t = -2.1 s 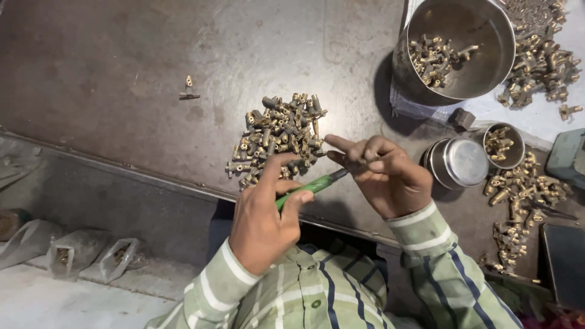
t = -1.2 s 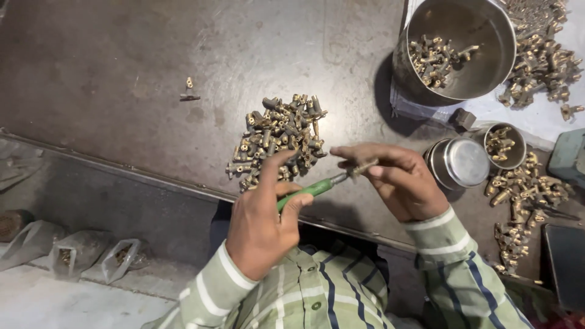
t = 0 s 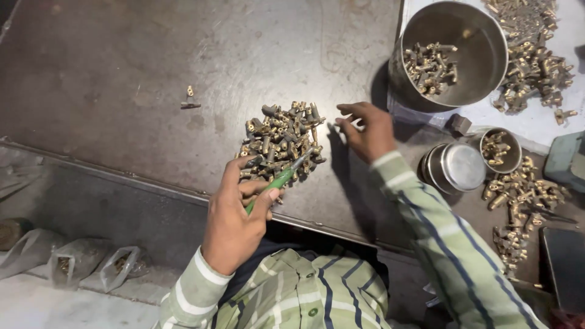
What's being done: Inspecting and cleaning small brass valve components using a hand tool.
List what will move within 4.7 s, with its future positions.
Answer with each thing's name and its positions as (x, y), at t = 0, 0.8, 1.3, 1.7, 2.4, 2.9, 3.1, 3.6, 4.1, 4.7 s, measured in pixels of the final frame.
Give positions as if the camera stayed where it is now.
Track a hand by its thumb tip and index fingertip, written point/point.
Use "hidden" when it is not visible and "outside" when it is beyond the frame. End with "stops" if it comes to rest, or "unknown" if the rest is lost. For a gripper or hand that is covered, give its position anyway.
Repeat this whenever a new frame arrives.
green-handled hand tool: (279, 182) (282, 179) (297, 184) (291, 192) (280, 182) (274, 189) (292, 188) (249, 249) (297, 202) (374, 217)
small tapered brass plug: hidden (344, 140) (341, 164) (327, 173) (310, 151) (304, 159) (326, 163) (286, 213) (325, 166) (336, 151)
small brass valve body: hidden hidden hidden hidden (361, 127) (340, 134) (346, 156) (331, 171) (307, 169) hidden
left hand: (274, 193)/(255, 159) (278, 185)/(259, 157) (294, 194)/(287, 159) (285, 197)/(279, 163) (275, 189)/(261, 163) (270, 196)/(254, 168) (289, 194)/(278, 163) (253, 252)/(231, 225) (292, 210)/(272, 179) (318, 206)/(302, 150)
right hand: (339, 121)/(338, 107) (340, 149)/(336, 137) (348, 171)/(338, 162) (332, 173)/(320, 168) (361, 121)/(359, 122) (348, 136)/(345, 130) (358, 150)/(350, 151) (328, 174)/(328, 187) (317, 166)/(307, 156) (355, 176)/(340, 162)

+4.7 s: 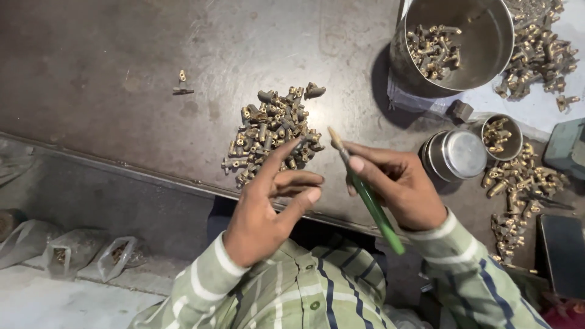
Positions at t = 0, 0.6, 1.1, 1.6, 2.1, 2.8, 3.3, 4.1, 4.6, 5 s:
green-handled hand tool: (373, 206) (394, 235) (390, 229) (296, 163) (320, 160) (298, 180) (300, 185) (303, 181) (306, 188) (302, 187)
small tapered brass plug: (335, 138) (337, 169) (337, 162) (327, 120) hidden hidden hidden hidden hidden hidden
small brass valve body: hidden hidden hidden (343, 161) (345, 143) (343, 156) (343, 160) (335, 152) (349, 165) (335, 150)
left hand: (316, 194)/(299, 136) (296, 192)/(335, 152) (309, 203)/(326, 155) (289, 175)/(277, 149) (297, 178)/(310, 154) (287, 184)/(273, 151) (293, 190)/(284, 158) (293, 186)/(292, 162) stops
right hand: (354, 164)/(339, 149) (362, 189)/(340, 172) (362, 185)/(341, 169) (352, 144)/(335, 135) (364, 129)/(348, 118) (354, 143)/(336, 130) (353, 145)/(334, 128) (346, 147)/(336, 144) (367, 163)/(337, 149) (342, 151)/(336, 144)

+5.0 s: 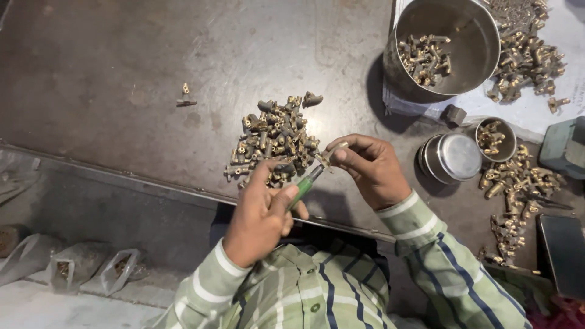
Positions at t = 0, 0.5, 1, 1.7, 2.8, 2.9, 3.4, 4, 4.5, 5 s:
green-handled hand tool: (300, 190) (295, 175) (299, 204) (291, 180) (261, 178) (261, 174) (308, 175) (270, 212) (257, 241) (268, 222)
small brass valve body: (313, 100) (313, 100) (313, 100) (313, 100) (312, 102) (319, 103) (336, 158) (303, 187) (288, 212) (294, 197)
left hand: (295, 192)/(289, 165) (294, 181)/(290, 147) (302, 185)/(314, 170) (290, 185)/(285, 147) (264, 184)/(248, 150) (262, 179)/(246, 147) (298, 193)/(301, 153) (274, 215)/(265, 189) (262, 242)/(244, 210) (271, 226)/(262, 205)
right hand: (339, 154)/(332, 148) (345, 146)/(336, 145) (353, 152)/(343, 141) (347, 149)/(337, 145) (311, 108)/(311, 95) (315, 112)/(316, 101) (342, 158)/(338, 145) (306, 192)/(297, 181) (299, 208)/(289, 204) (301, 192)/(295, 182)

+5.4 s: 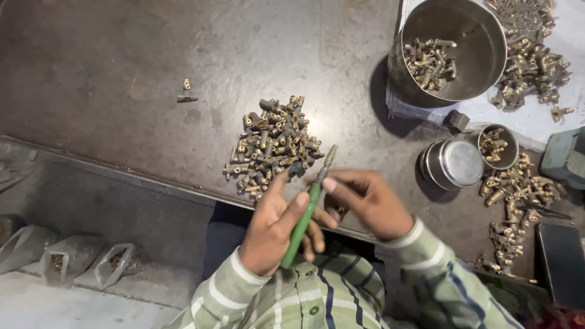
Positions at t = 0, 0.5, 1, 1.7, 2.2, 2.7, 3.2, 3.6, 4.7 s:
green-handled hand tool: (303, 221) (374, 222) (389, 243) (390, 243) (387, 233) (286, 175) (301, 188) (291, 187) (301, 192)
small brass valve body: (339, 210) (352, 192) (361, 210) (362, 210) (359, 182) (357, 156) (369, 158) (344, 158) (341, 149)
left hand: (305, 194)/(307, 175) (312, 198)/(295, 144) (303, 194)/(331, 152) (281, 191)/(330, 152) (309, 203)/(339, 160) (274, 188)/(266, 163) (287, 193)/(286, 164) (275, 192)/(271, 168) (285, 202)/(285, 181)
right hand: (335, 178)/(319, 181) (352, 178)/(341, 158) (359, 197)/(346, 177) (359, 194)/(344, 176) (365, 183)/(344, 166) (367, 138)/(347, 134) (383, 153)/(365, 130) (360, 158)/(350, 139) (357, 153)/(347, 148)

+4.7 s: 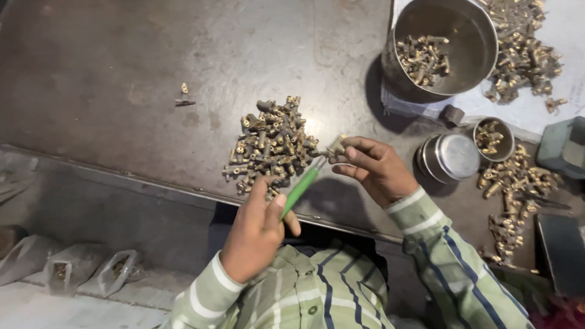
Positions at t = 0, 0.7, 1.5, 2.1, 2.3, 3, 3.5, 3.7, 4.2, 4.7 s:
green-handled hand tool: (298, 190) (307, 189) (301, 189) (302, 186) (295, 194) (307, 188) (392, 129) (396, 166) (234, 186) (241, 190)
small brass valve body: (336, 147) (351, 158) (349, 155) (346, 154) (347, 157) (348, 157) (435, 81) hidden hidden hidden
left hand: (283, 201)/(282, 180) (299, 199)/(294, 173) (296, 194)/(290, 168) (290, 200)/(283, 170) (298, 198)/(293, 173) (299, 199)/(298, 170) (390, 148)/(372, 109) (389, 186)/(378, 139) (230, 199)/(214, 173) (237, 204)/(221, 180)
right hand: (352, 151)/(343, 146) (360, 151)/(352, 149) (353, 154)/(338, 140) (356, 156)/(348, 150) (358, 155)/(350, 149) (355, 160)/(347, 151) (389, 147)/(375, 156) (379, 160)/(372, 145) (275, 91)/(276, 86) (329, 128)/(331, 126)

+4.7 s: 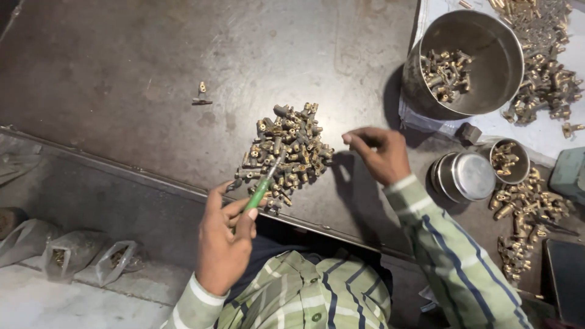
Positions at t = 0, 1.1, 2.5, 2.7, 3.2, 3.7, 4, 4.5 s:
green-handled hand tool: (257, 196) (297, 221) (376, 231) (392, 247) (391, 248) (397, 256) (405, 262) (409, 259)
small brass valve body: (349, 140) (327, 187) hidden hidden hidden hidden hidden hidden
left hand: (252, 210)/(237, 185) (284, 228)/(274, 198) (328, 224)/(310, 170) (332, 233)/(327, 173) (334, 241)/(334, 165) (327, 229)/(342, 168) (329, 226)/(354, 170) (313, 221)/(361, 183)
right hand: (347, 138)/(349, 136) (338, 192)/(324, 180) (369, 189)/(351, 179) (375, 208)/(358, 182) (391, 207)/(363, 194) (381, 211)/(356, 191) (388, 214)/(358, 196) (393, 208)/(361, 193)

